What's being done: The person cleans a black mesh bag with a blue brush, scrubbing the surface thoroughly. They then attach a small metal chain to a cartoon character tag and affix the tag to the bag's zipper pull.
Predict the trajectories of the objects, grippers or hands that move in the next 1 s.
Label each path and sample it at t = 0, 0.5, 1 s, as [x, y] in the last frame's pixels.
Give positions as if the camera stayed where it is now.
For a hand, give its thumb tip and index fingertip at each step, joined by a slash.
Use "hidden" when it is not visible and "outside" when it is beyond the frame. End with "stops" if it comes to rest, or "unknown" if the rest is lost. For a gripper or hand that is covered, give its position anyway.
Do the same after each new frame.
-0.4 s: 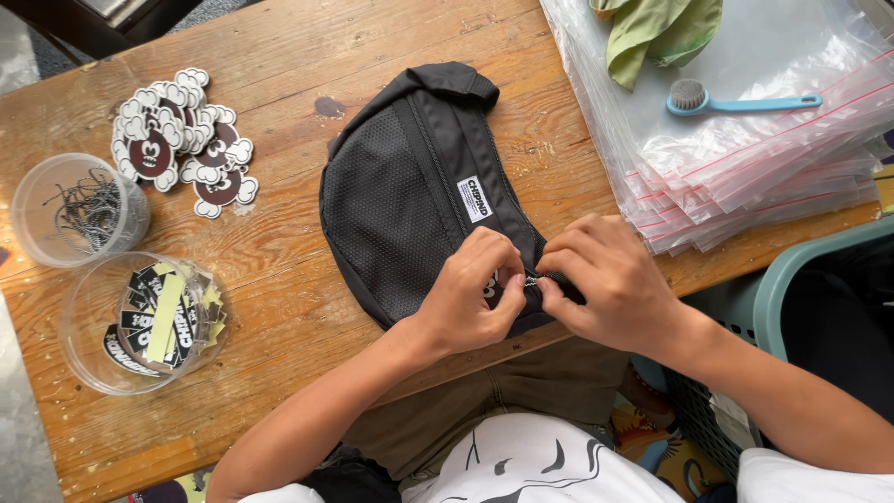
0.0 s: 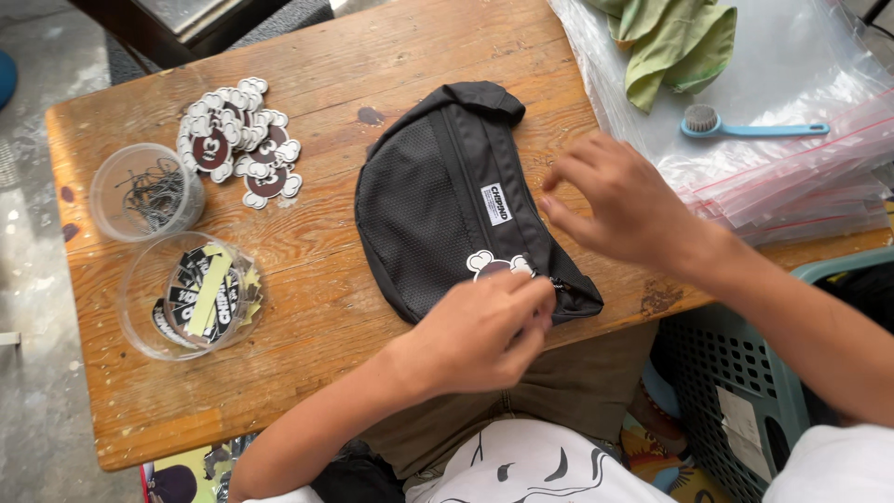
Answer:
black mesh bag: [454, 210] [464, 221] [598, 239]
cartoon character tag with chain: [499, 271] [494, 288] [479, 269]
left hand: [527, 327]/[542, 318] [525, 371]/[529, 321] [442, 316]/[432, 307]
right hand: [542, 197]/[549, 186] [453, 117]/[449, 83] [713, 159]/[771, 187]

